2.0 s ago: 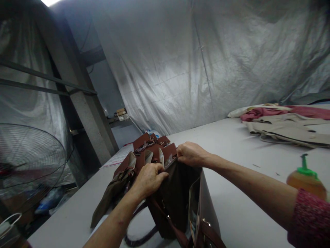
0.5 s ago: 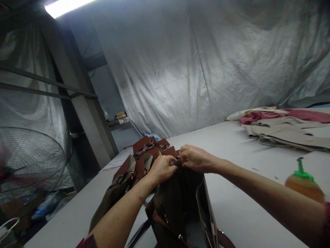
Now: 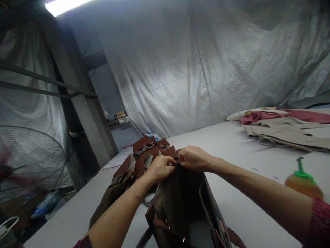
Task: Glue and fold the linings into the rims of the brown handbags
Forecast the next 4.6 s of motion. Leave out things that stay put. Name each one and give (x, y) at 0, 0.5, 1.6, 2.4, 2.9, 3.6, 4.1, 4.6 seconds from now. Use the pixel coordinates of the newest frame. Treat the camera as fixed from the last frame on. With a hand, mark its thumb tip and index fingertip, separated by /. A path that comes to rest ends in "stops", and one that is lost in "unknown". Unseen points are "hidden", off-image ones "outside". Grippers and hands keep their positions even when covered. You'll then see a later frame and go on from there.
left hand: (176, 168)/(178, 168) (166, 164)/(166, 167) (176, 176)/(180, 171) (175, 168)/(173, 170) (157, 163)/(162, 161) (162, 172)/(162, 172) (164, 173)/(163, 172) (163, 170)/(162, 173)
right hand: (184, 163)/(184, 165) (183, 156)/(184, 157) (201, 177)/(195, 170) (193, 167)/(190, 169) (181, 166)/(180, 167) stops

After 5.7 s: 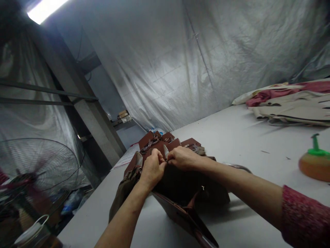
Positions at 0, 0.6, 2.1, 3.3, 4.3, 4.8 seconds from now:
brown handbag with olive lining: (187, 196) (186, 197) (185, 198) (188, 197) (175, 167) (200, 174)
left hand: (164, 164)/(162, 159) (153, 176)/(154, 172) (156, 172)/(156, 171) (157, 171)/(157, 170) (141, 145)/(137, 136) (172, 201)/(166, 183)
right hand: (172, 162)/(169, 163) (172, 160)/(170, 162) (159, 165)/(157, 165) (161, 167)/(158, 167) unknown

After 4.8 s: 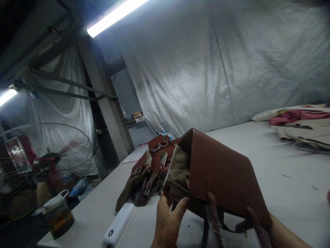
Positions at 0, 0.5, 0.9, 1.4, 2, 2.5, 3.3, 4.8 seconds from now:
brown handbag with olive lining: (214, 179) (189, 200) (188, 200) (186, 204) (188, 202) (191, 200) (191, 200) (193, 203)
left hand: (185, 197)/(179, 182) (165, 196)/(167, 183) (167, 197)/(167, 188) (167, 193)/(167, 184) (169, 195)/(169, 185) stops

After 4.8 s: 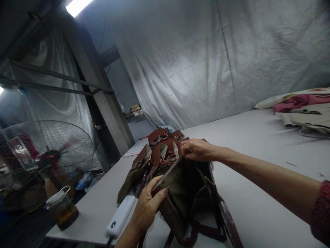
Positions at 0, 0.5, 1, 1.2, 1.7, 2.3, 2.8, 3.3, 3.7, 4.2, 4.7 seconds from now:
brown handbag with olive lining: (193, 196) (192, 196) (193, 196) (193, 197) (195, 197) (195, 197) (196, 196) (190, 191) stops
left hand: (167, 189)/(168, 179) (168, 188)/(167, 178) (169, 186)/(171, 184) (168, 184)/(171, 184) (169, 176)/(169, 175) (177, 167)/(176, 168) (185, 160)/(186, 162) (179, 158)/(177, 160) (181, 158)/(183, 155) stops
right hand: (187, 156)/(186, 158) (188, 156)/(187, 157) (190, 155)/(188, 157) (190, 155)/(190, 157) (191, 155)/(190, 156) (191, 155)/(189, 157) (190, 156)/(190, 157) (197, 141)/(193, 140) (197, 152)/(191, 153) (199, 149)/(196, 153) (198, 149)/(195, 151)

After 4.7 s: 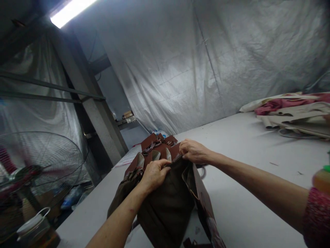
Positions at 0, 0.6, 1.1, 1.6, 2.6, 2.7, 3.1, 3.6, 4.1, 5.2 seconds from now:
brown handbag with olive lining: (178, 201) (177, 204) (178, 206) (179, 207) (178, 204) (178, 204) (179, 205) (179, 206) (179, 206) (188, 200)
left hand: (169, 168)/(173, 165) (171, 168)/(174, 165) (171, 168)/(174, 164) (171, 169)/(175, 165) (173, 165)/(173, 167) (174, 165)/(173, 168) (175, 165)/(175, 167) (176, 166)/(176, 168) (177, 167)/(176, 169) (158, 174)/(159, 163)
right hand: (187, 156)/(185, 159) (181, 163)/(179, 163) (179, 160)/(179, 165) unknown

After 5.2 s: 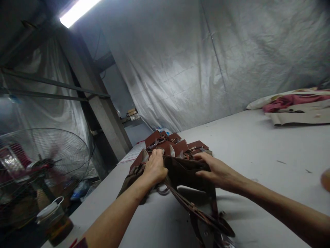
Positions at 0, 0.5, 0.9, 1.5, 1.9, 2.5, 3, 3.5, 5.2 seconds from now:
left hand: (164, 168)/(165, 158) (176, 169)/(178, 165) (171, 162)/(170, 165) (166, 161)/(165, 164) (168, 161)/(166, 164) (169, 172)/(167, 160) (173, 159)/(174, 161) (175, 163)/(175, 163) (174, 158)/(172, 162)
right hand: (199, 175)/(192, 161) (198, 169)/(194, 164) (195, 160)/(193, 161) (189, 158)/(189, 160) (182, 158)/(186, 162) (186, 158)/(187, 160) (186, 156)/(189, 160) (181, 156)/(181, 158) (189, 158)/(188, 159)

